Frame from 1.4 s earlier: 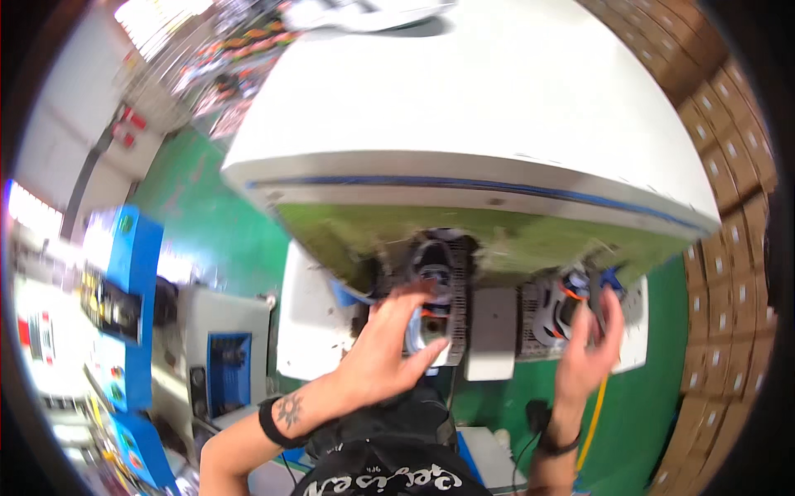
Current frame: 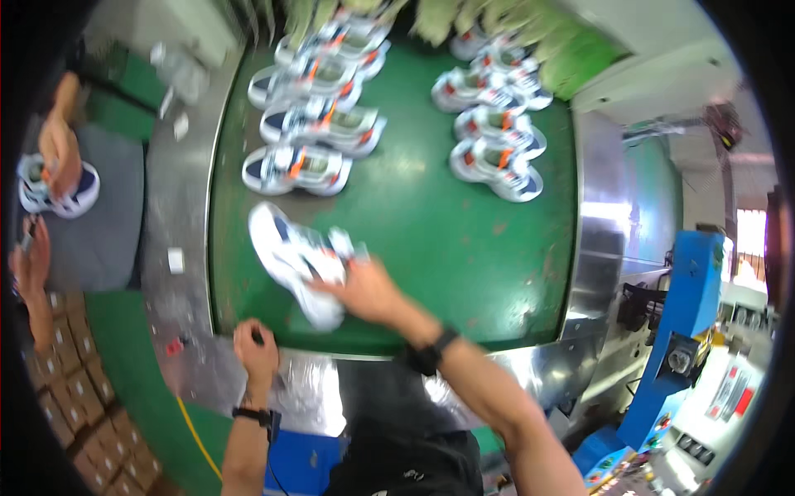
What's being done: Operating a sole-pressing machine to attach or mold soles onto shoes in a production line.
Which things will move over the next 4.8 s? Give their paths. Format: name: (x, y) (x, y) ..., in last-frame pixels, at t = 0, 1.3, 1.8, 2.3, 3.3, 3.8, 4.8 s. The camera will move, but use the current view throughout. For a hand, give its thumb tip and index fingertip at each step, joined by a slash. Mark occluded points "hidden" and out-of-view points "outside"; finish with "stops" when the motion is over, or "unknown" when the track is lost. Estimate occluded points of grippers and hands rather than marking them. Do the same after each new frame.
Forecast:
white and navy sneaker: (298, 264) outside outside (639, 476) (666, 495) stops
white and navy sneaker: hidden (622, 440) (612, 487) (601, 483) (565, 468) (569, 393) (569, 393)
white and navy sneaker: (497, 170) (497, 170) (497, 170) (497, 170) (497, 170) (497, 170) (547, 376)
left hand: (260, 325)/(257, 324) (617, 448)/(632, 439) (601, 492)/(620, 470) (531, 480)/(523, 460) (547, 475)/(544, 449) (497, 373)/(500, 348) (633, 457)/(626, 394)
right hand: (312, 282)/(328, 256) outside (607, 480)/(607, 473) (621, 446)/(625, 452) outside/(577, 481) (567, 455)/(578, 426) (624, 474)/(640, 420)

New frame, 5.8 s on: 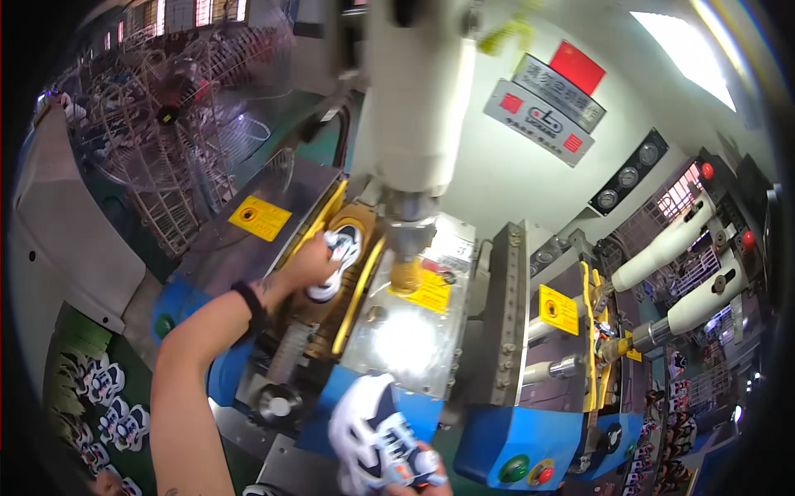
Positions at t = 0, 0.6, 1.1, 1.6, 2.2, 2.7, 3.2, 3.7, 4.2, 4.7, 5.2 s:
white and navy sneaker: (379, 440) (352, 260) (341, 264) (340, 307) (340, 307) (340, 307) hidden hidden hidden hidden hidden
white and navy sneaker: (335, 260) (170, 406) (200, 433) outside outside outside outside hidden outside outside hidden
left hand: (338, 261)/(325, 239) (165, 434)/(156, 416) (196, 468)/(181, 450) outside outside unknown
right hand: (392, 483)/(402, 456) (343, 262)/(371, 241) (323, 282)/(353, 258) (369, 491)/(402, 451) outside outside outside outside outside outside unknown

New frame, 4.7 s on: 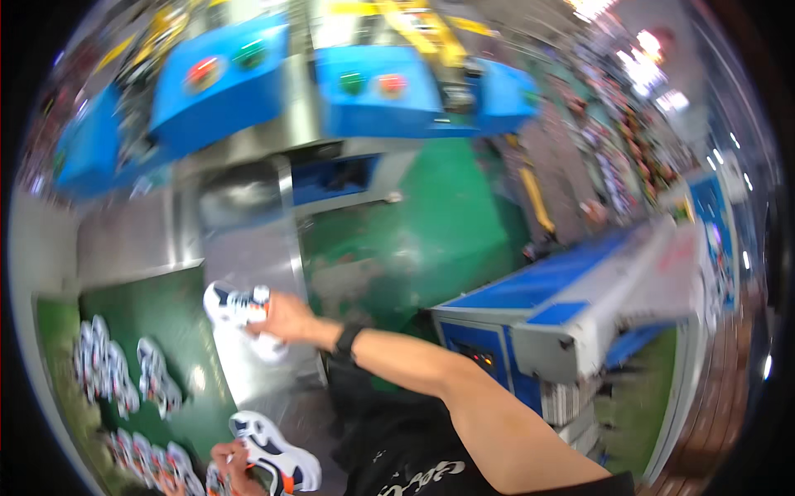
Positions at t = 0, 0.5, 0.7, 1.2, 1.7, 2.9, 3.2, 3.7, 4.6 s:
white and navy sneaker: outside outside outside outside outside outside (400, 22) (371, 53) (283, 177)
white and navy sneaker: (246, 317) (607, 440) (603, 452) hidden hidden hidden hidden hidden hidden
white and navy sneaker: (273, 454) (600, 430) (604, 398) hidden hidden hidden hidden hidden hidden
white and navy sneaker: (237, 484) (237, 484) (237, 484) (237, 484) (236, 494) (552, 42) (546, 70) (426, 3) outside
left hand: (241, 451)/(236, 448) (597, 431)/(603, 415) (608, 402)/(611, 397) (412, 384)/(414, 371) (293, 488)/(294, 490) (427, 29)/(388, 23) (396, 26)/(376, 13) (360, 124)/(312, 120) (266, 221)/(259, 222)
right hand: (252, 327)/(259, 306) (586, 456)/(587, 448) (585, 456)/(595, 462) (482, 377)/(476, 358) (257, 473)/(234, 470) (554, 89)/(547, 84) (551, 118)/(544, 114) (416, 20)/(414, 24) (317, 75)/(302, 34)

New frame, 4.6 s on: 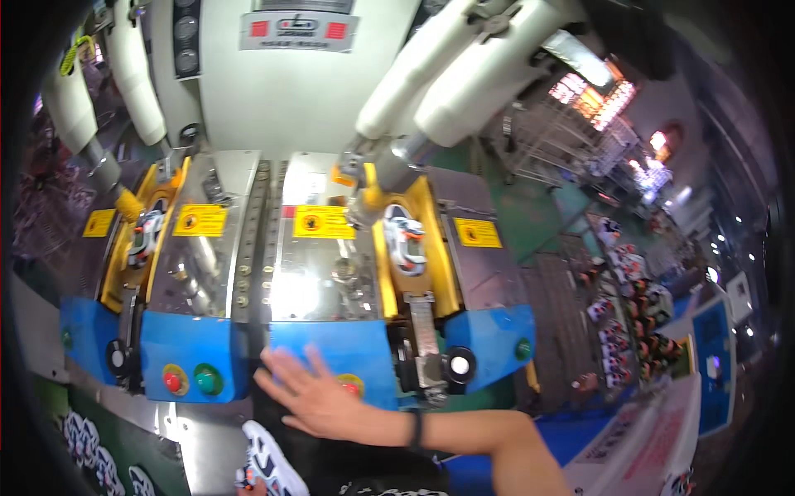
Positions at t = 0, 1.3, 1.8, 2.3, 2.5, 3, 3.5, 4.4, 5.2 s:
white and navy sneaker: (271, 463) outside outside outside outside outside outside outside (191, 490)
white and navy sneaker: (145, 236) (145, 236) (145, 236) (145, 236) (145, 234) (63, 313) (121, 440) (172, 484) hidden
white and navy sneaker: (140, 481) outside hidden (192, 423) (139, 375) (139, 253) (168, 221) (124, 234) (124, 234)
left hand: (260, 481)/(254, 469) outside unknown
right hand: (292, 411)/(272, 365) outside unknown

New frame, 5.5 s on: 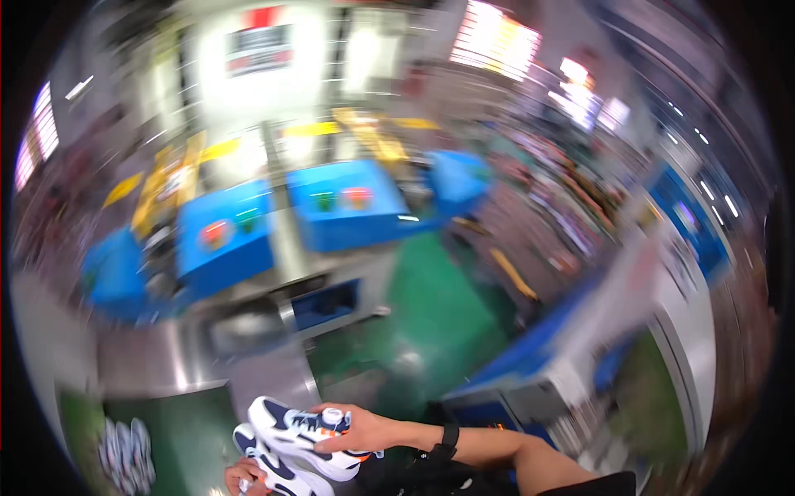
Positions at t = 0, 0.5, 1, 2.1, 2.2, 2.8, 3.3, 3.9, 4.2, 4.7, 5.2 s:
white and navy sneaker: (307, 436) (639, 461) (668, 424) hidden hidden hidden hidden hidden hidden hidden hidden
white and navy sneaker: (276, 469) (636, 422) (641, 393) hidden hidden hidden hidden hidden hidden hidden hidden
white and navy sneaker: (364, 119) (364, 119) (364, 119) (364, 119) (364, 119) (364, 119) (348, 159) (295, 290) (280, 333) (303, 320) (290, 378)
white and navy sneaker: hidden hidden hidden outside outside (418, 197) (456, 181) (347, 164) (343, 158) (334, 131) (334, 131)
left hand: (281, 478)/(272, 465) (609, 433)/(608, 428) (559, 436)/(566, 416) outside outside (346, 227)/(316, 216) (343, 167)/(324, 157) (322, 345)/(298, 360) (317, 389)/(314, 402) (297, 348)/(291, 352) (299, 405)/(279, 415)
right hand: (323, 447)/(314, 420) (617, 473)/(632, 469) (585, 434)/(585, 420) outside outside/(279, 489) (431, 222)/(425, 216) (463, 207)/(461, 206) (344, 165)/(353, 154) (340, 157)/(350, 148) (300, 225)/(285, 194) (318, 196)/(316, 194)

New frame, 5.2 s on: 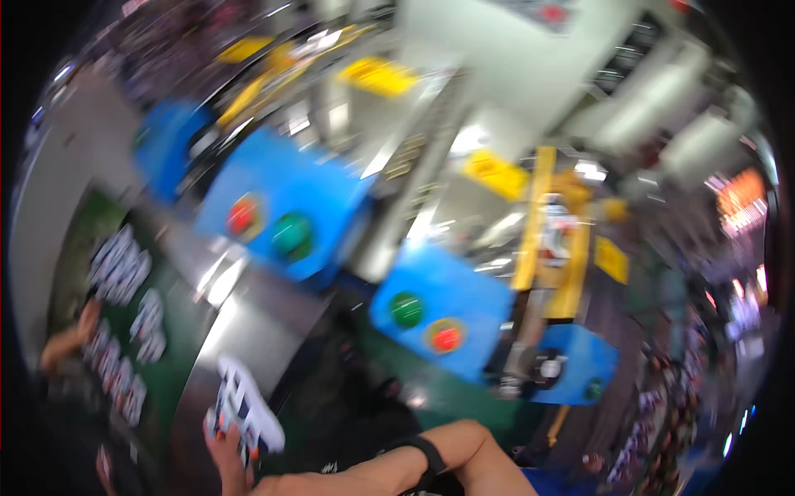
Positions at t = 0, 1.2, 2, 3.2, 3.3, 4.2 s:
white and navy sneaker: (245, 409) (221, 378) (221, 378) hidden hidden (220, 367)
white and navy sneaker: hidden (299, 115) (299, 115) (144, 281) (163, 265) (166, 385)
white and navy sneaker: (148, 326) (130, 349) (241, 303) (303, 120) (308, 121) (280, 112)
left hand: (234, 427)/(217, 408) (147, 409)/(142, 401) (237, 170)/(224, 145) (144, 320)/(140, 307) (159, 303)/(156, 296) (171, 413)/(161, 394)
right hand: outside (129, 365)/(135, 353) (258, 352)/(278, 305) (290, 123)/(313, 117) (298, 113)/(325, 106) (227, 408)/(234, 372)

